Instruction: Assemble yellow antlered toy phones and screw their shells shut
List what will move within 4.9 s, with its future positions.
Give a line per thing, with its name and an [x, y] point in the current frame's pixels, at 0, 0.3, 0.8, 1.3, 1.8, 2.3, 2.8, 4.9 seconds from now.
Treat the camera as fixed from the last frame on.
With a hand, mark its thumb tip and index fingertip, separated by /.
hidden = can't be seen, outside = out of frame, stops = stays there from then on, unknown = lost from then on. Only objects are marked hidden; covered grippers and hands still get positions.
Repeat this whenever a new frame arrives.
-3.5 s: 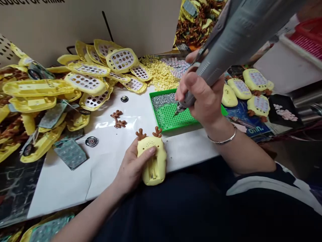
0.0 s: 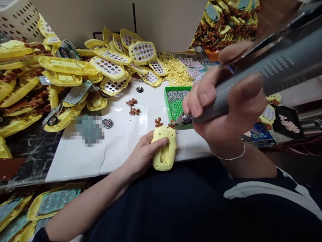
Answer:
yellow antlered toy phone: [164, 147] [163, 149] [162, 150] [162, 150] [158, 138] [154, 124] [153, 125] [155, 122]
grey electric screwdriver: [262, 77] [250, 83] [260, 86] [271, 90] [263, 59] [261, 58] [264, 81] hidden
left hand: [172, 138]/[171, 134] [171, 138]/[170, 135] [170, 138]/[169, 137] [170, 140]/[168, 138] [161, 136]/[162, 128] [162, 124]/[156, 114] [160, 124]/[156, 114] [161, 120]/[156, 115]

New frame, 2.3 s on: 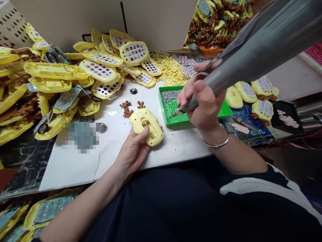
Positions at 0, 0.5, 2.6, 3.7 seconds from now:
grey electric screwdriver: [252, 54] [253, 79] hidden [239, 67]
left hand: [154, 126]/[150, 116] [152, 127]/[149, 116] [154, 122]/[149, 117] [153, 120]/[149, 114]
right hand: [194, 81]/[198, 70] [179, 115]/[180, 93] unknown

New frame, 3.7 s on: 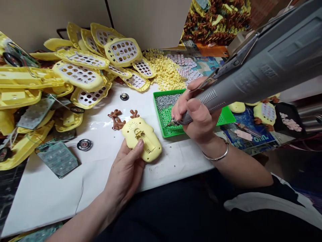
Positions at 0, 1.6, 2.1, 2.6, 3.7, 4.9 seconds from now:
yellow antlered toy phone: [142, 138] [136, 144] [138, 146] [143, 166] [240, 165] [270, 87]
grey electric screwdriver: [257, 74] hidden [258, 83] hidden hidden hidden
left hand: [146, 136]/[142, 126] [147, 142]/[140, 126] [150, 145]/[143, 135] [137, 171]/[139, 161] [190, 191]/[195, 162] [111, 50]/[114, 53]

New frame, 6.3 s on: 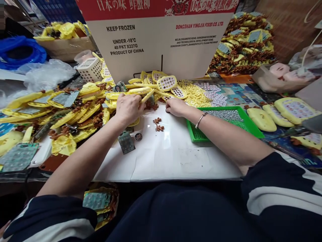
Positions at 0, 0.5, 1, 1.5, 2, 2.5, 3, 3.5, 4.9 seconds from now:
yellow back shell with wired circuit board and speaker: [147, 97] [151, 98] [157, 96] [162, 94] [159, 119] [171, 159] [169, 155] [171, 154] [171, 157]
pair of brown antlers: hidden hidden hidden hidden [169, 117] [186, 156] [187, 152] [189, 152] [188, 157]
left hand: [142, 103]/[140, 107] [146, 106]/[148, 100] [160, 102]/[162, 103] [158, 98]/[156, 99] [161, 123]/[157, 126] [167, 171]/[169, 173] [168, 176]/[173, 175] [172, 168]/[172, 170] [155, 150]/[152, 145]
right hand: [167, 111]/[166, 111] [171, 102]/[174, 102] [174, 96]/[169, 98] [180, 82]/[177, 86] [192, 110]/[192, 111] [195, 176]/[194, 178] [199, 168]/[195, 166] [202, 165]/[200, 164] [183, 169]/[188, 157]

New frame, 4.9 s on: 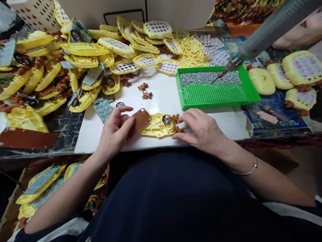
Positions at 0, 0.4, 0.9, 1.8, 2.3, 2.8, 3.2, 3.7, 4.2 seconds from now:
yellow back shell with wired circuit board and speaker: [157, 124] [159, 126] [163, 125] [165, 128] [166, 128] [169, 130] [168, 128] [142, 111] [135, 81]
pair of brown antlers: [177, 124] [176, 121] [175, 120] [179, 131] [179, 129] [181, 133] [181, 125] [173, 120] [154, 92]
left hand: [138, 118]/[134, 112] [157, 131]/[151, 111] [165, 134]/[165, 121] [167, 140]/[167, 123] [167, 140]/[166, 123] [169, 138]/[168, 124] [170, 136]/[168, 123] [151, 119]/[145, 104] [149, 95]/[131, 60]
right hand: [170, 136]/[177, 124] [174, 132]/[177, 127] [178, 133]/[176, 133] [176, 119]/[170, 116] [179, 121]/[175, 119] [183, 123]/[178, 121] [177, 131]/[172, 120] [174, 121]/[167, 110] [155, 102]/[152, 77]

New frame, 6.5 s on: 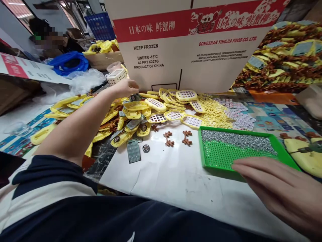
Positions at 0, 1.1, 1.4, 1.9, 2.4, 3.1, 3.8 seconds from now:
yellow back shell with wired circuit board and speaker: [136, 105] [132, 103] [126, 99] [142, 151] [175, 192] [178, 188] [175, 188]
left hand: [138, 92]/[139, 90] [132, 105]/[129, 98] [125, 100]/[124, 95] [135, 157]/[139, 143] [164, 203]/[170, 189] [174, 164]/[178, 165] [158, 179]/[163, 178]
right hand: [244, 180]/[227, 174] [130, 93]/[128, 95] [132, 72]/[127, 70] [161, 120]/[154, 115] [215, 203]/[207, 196] [209, 192]/[208, 191] [188, 188]/[186, 184]

